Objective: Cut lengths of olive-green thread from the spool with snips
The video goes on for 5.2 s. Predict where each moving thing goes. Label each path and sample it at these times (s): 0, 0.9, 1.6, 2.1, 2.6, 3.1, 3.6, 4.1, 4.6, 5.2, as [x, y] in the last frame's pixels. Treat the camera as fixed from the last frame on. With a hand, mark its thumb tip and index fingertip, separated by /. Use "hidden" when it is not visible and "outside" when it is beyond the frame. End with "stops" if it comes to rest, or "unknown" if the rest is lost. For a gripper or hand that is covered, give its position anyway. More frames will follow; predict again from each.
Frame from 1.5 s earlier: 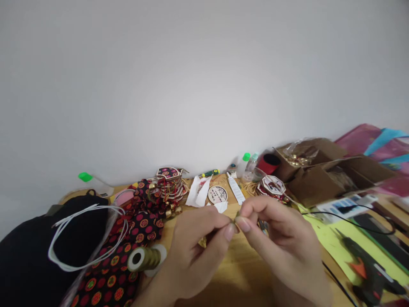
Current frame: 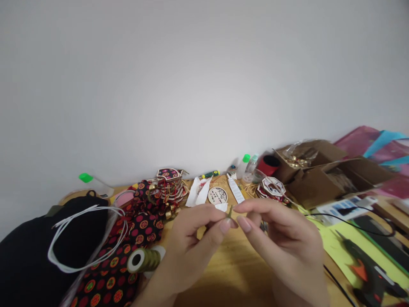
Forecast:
bundle of olive-green thread: [230, 215] [234, 220] [232, 225] [232, 238] [231, 236] [233, 236] [211, 209] [205, 207] [226, 217] [236, 226]
left hand: [226, 222]/[233, 232] [231, 225]/[232, 241] [230, 232]/[236, 249] [232, 240]/[231, 259] [237, 243]/[237, 265] [221, 233]/[233, 272] [204, 214]/[236, 208] [200, 195]/[227, 193] [216, 202]/[230, 219] [233, 215]/[240, 246]
right hand: [242, 220]/[236, 212] [240, 218]/[237, 224] [257, 209]/[244, 206] [238, 228]/[235, 246] [234, 236]/[238, 256] [246, 225]/[255, 244] [245, 221]/[250, 241] [237, 229]/[241, 246] [238, 230]/[241, 246] [243, 219]/[244, 241]

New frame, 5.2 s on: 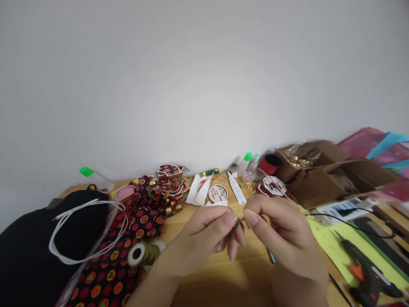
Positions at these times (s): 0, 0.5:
left hand: [236, 213]/[242, 243] [243, 225]/[240, 251]

